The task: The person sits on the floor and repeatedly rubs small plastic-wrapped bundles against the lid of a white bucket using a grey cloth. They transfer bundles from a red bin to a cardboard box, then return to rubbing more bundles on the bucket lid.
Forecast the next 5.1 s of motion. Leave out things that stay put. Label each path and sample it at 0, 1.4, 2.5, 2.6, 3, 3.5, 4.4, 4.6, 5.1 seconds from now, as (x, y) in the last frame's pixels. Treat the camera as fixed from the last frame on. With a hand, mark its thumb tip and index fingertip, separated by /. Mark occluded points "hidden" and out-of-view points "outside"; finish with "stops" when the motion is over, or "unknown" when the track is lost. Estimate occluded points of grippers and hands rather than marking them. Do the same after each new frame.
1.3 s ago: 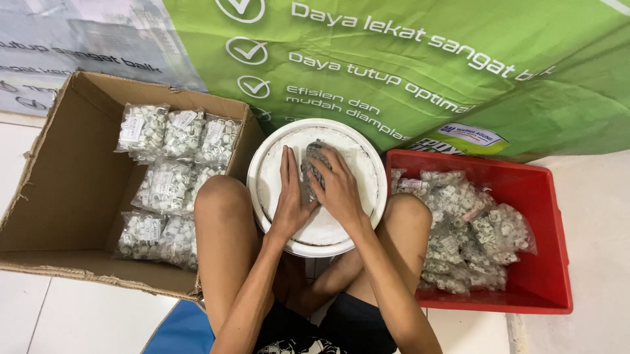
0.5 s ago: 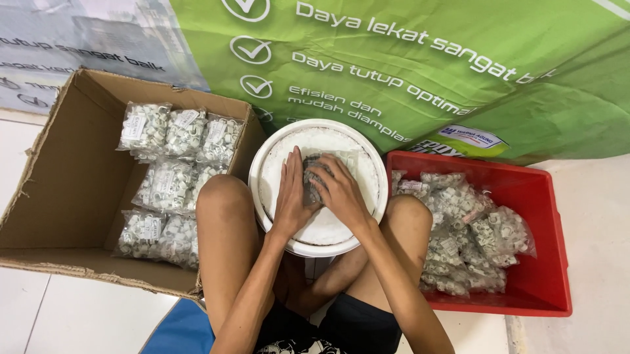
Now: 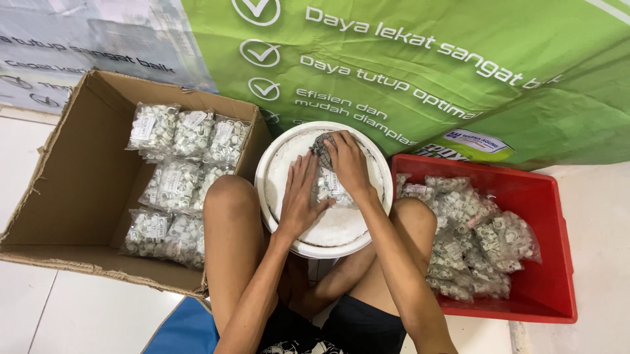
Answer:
grey checked cloth: (326, 150) (336, 177) (346, 189) (344, 194) (351, 168) (346, 141) (351, 186) (345, 199) (348, 178)
clear plastic bag of small white parts: (333, 184) (338, 175) (338, 176) (338, 176) (336, 173) (337, 173) (341, 177) (344, 178) (334, 177)
left hand: (338, 202)/(316, 155) (325, 200)/(325, 160) (330, 198)/(323, 161) (332, 197)/(323, 162) (326, 194)/(327, 162) (327, 196)/(332, 165) (330, 189)/(333, 164) (329, 189)/(333, 165) (332, 194)/(336, 168)
right hand: (326, 142)/(327, 137) (337, 179)/(336, 160) (343, 200)/(355, 179) (341, 205)/(351, 184) (349, 172)/(354, 160) (343, 144)/(353, 132) (343, 195)/(354, 183) (337, 211)/(348, 196) (339, 188)/(349, 174)

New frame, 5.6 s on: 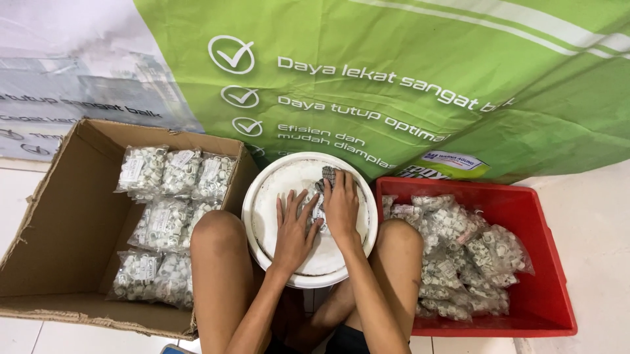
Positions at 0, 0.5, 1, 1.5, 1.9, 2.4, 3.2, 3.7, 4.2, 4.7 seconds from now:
grey checked cloth: (331, 181) (331, 201) (330, 221) (329, 184) (328, 182) (326, 213) (323, 190) (323, 185) (327, 204) (331, 228)
left hand: (323, 220)/(319, 196) (321, 221)/(318, 197) (315, 219)/(317, 196) (323, 219)/(318, 197) (322, 219)/(316, 199) (311, 223)/(314, 195) (318, 222)/(314, 202) (318, 221)/(313, 201) (316, 222)/(313, 197) (317, 215)/(314, 195)
right hand: (326, 181)/(333, 174) (326, 210)/(333, 194) (327, 232)/(331, 214) (328, 188)/(330, 174) (326, 188)/(330, 175) (323, 227)/(327, 207) (322, 194)/(323, 179) (322, 190)/(326, 175) (324, 217)/(328, 200) (327, 242)/(330, 221)

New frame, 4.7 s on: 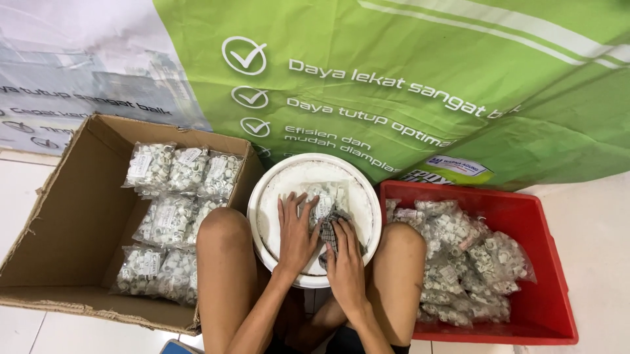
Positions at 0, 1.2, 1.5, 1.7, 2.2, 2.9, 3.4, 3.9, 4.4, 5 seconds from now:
grey checked cloth: (333, 230) (335, 195) (331, 216) (331, 221) (324, 202) (316, 191) (323, 222) (373, 210) (367, 211) (364, 214)
left hand: (319, 216)/(317, 197) (322, 219)/(316, 196) (317, 227)/(315, 197) (303, 228)/(315, 195) (316, 225)/(313, 199) (307, 206)/(293, 185) (306, 207)/(304, 192) (349, 214)/(342, 210) (345, 226)/(344, 207) (318, 212)/(315, 217)
right hand: (328, 244)/(333, 223) (335, 207)/(338, 188) (331, 236)/(330, 210) (331, 243)/(328, 217) (324, 203)/(328, 185) (302, 197)/(310, 182) (323, 217)/(325, 207) (387, 218)/(389, 208) (380, 214)/(383, 203) (376, 213)/(377, 204)

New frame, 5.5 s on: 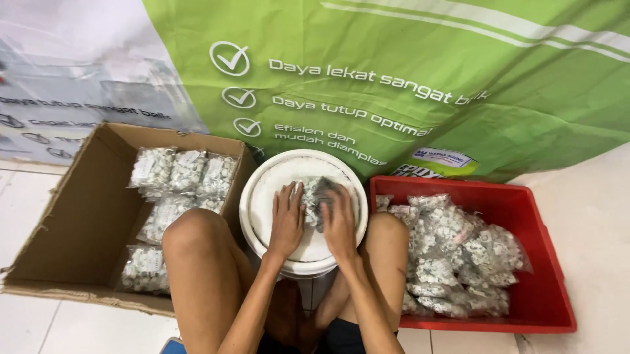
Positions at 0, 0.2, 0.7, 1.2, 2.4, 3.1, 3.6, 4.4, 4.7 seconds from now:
grey checked cloth: (329, 200) (321, 197) (320, 181) (316, 174) (317, 208) (314, 181) (317, 211) (315, 183) (313, 175)
clear plastic bag of small white parts: (314, 200) (310, 197) (305, 195) (301, 193) (309, 192) (305, 193) (310, 192) (305, 194) (306, 195)
right hand: (323, 202)/(326, 192) (316, 207)/(316, 193) (314, 175)/(312, 170) (310, 176)/(309, 166) (319, 222)/(313, 198) (309, 187)/(309, 171) (311, 227)/(313, 205) (311, 188)/(310, 171) (311, 179)/(311, 163)

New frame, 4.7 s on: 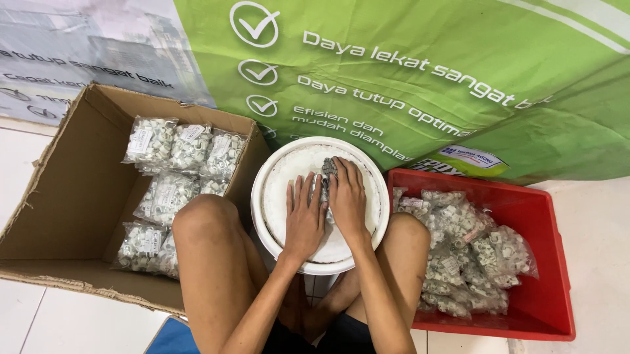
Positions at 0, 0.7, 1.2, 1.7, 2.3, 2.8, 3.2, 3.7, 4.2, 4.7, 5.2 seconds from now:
grey checked cloth: (335, 172) (340, 185) (337, 188) (331, 165) (340, 188) (338, 216) (338, 187) (339, 181) (341, 201) (340, 191) (340, 186)
right hand: (332, 177)/(334, 158) (331, 198)/(344, 178) (328, 200)/(339, 181) (322, 162)/(326, 154) (334, 206)/(337, 185) (335, 232)/(337, 208) (337, 199)/(335, 178) (338, 189)/(337, 170) (336, 217)/(341, 196) (339, 201)/(341, 179) (329, 203)/(342, 180)

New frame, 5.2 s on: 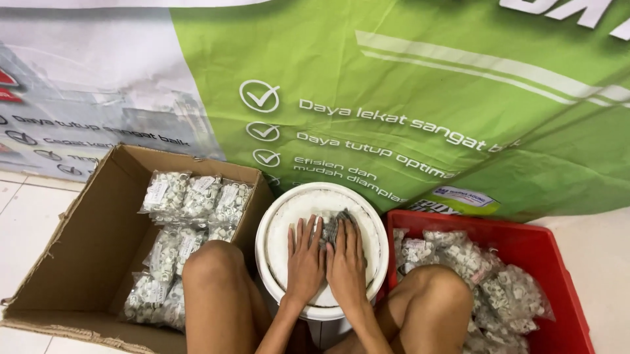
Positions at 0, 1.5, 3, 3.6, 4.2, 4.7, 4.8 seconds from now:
grey checked cloth: (339, 227) (340, 247) (337, 235) (334, 212) (338, 249) (336, 216) (334, 212)
right hand: (329, 243)/(340, 221) (338, 261)/(338, 239) (332, 251)/(337, 232) (324, 217)/(332, 205) (330, 264)/(334, 242) (332, 217)/(333, 205) (331, 214)/(332, 203)

